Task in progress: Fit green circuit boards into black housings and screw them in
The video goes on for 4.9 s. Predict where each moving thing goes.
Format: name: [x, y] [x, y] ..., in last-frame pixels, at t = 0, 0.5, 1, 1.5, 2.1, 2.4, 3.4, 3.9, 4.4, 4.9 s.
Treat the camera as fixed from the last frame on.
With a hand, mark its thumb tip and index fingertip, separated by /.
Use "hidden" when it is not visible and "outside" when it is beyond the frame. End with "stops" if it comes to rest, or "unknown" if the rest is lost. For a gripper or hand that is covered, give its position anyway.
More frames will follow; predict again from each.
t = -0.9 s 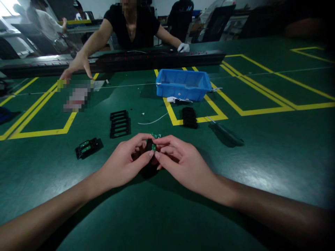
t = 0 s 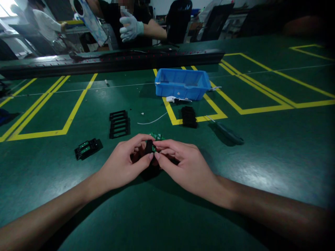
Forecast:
black plastic housing: [150, 148] [150, 148] [150, 149] [151, 148] [151, 148] [151, 147] [152, 149] [151, 151] [154, 153] [155, 154]
left hand: [153, 155]/[156, 142] [153, 156]/[156, 142] [153, 157]/[156, 141] [154, 156]/[156, 142] [155, 157]/[156, 142] [154, 156]/[155, 141] [154, 161]/[153, 139] [155, 163]/[151, 145] [157, 166]/[153, 148] [158, 167]/[154, 147]
right hand: [156, 156]/[150, 147] [157, 155]/[152, 146] [159, 157]/[151, 150] [159, 155]/[150, 148] [160, 154]/[150, 146] [160, 154]/[151, 144] [154, 160]/[149, 142] [154, 163]/[151, 146] stops

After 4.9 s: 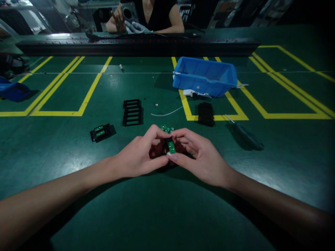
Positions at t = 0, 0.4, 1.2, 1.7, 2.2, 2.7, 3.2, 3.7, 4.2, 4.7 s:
black plastic housing: [169, 146] [168, 146] [166, 142] [164, 142] [165, 140] [164, 139] [165, 140] [164, 138] [165, 140] [164, 166]
small green circuit board: [171, 147] [171, 147] [169, 144] [167, 144] [168, 141] [166, 140] [168, 141] [167, 138] [167, 139] [166, 164]
left hand: [170, 159]/[169, 140] [171, 158]/[169, 140] [167, 154]/[168, 136] [167, 154]/[169, 136] [167, 153]/[170, 134] [166, 150]/[168, 132] [167, 152]/[169, 134] [167, 151]/[171, 132] [165, 152]/[172, 132] [173, 188]/[174, 167]
right hand: [167, 157]/[167, 141] [168, 157]/[169, 144] [168, 156]/[170, 143] [165, 153]/[166, 140] [165, 151]/[167, 138] [162, 148]/[166, 135] [165, 150]/[165, 135] [163, 150]/[165, 135] [164, 146]/[165, 136] [164, 169]/[160, 156]

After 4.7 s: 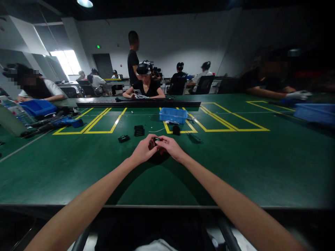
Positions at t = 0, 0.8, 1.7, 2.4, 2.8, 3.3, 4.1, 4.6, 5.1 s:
black plastic housing: [156, 141] [155, 145] [156, 150] stops
right hand: [156, 142]/[155, 141] [157, 146]/[155, 145] [158, 144]/[157, 140] [159, 145]/[156, 141] [158, 145]/[156, 141] [160, 140]/[161, 138] [159, 141]/[160, 142] stops

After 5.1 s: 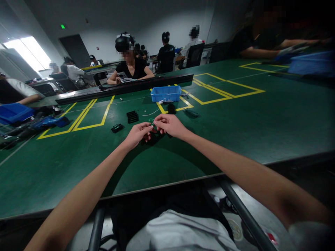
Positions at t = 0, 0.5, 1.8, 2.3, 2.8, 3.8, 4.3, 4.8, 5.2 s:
right hand: [154, 123]/[154, 124] [154, 123]/[155, 124] [154, 125]/[154, 125] [154, 129]/[153, 130] stops

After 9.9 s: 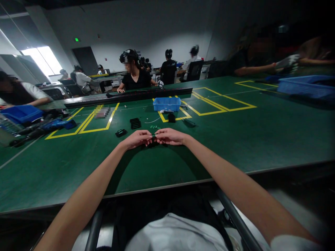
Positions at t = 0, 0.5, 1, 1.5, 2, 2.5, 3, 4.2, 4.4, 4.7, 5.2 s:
left hand: [152, 136]/[154, 138] [152, 136]/[154, 137] [151, 136]/[154, 137] [152, 136]/[154, 137] [152, 137]/[154, 138] [153, 138]/[154, 138] [153, 138]/[154, 139] [153, 137]/[153, 139] [152, 136]/[154, 137] [153, 135]/[154, 136] [139, 128]/[137, 124]

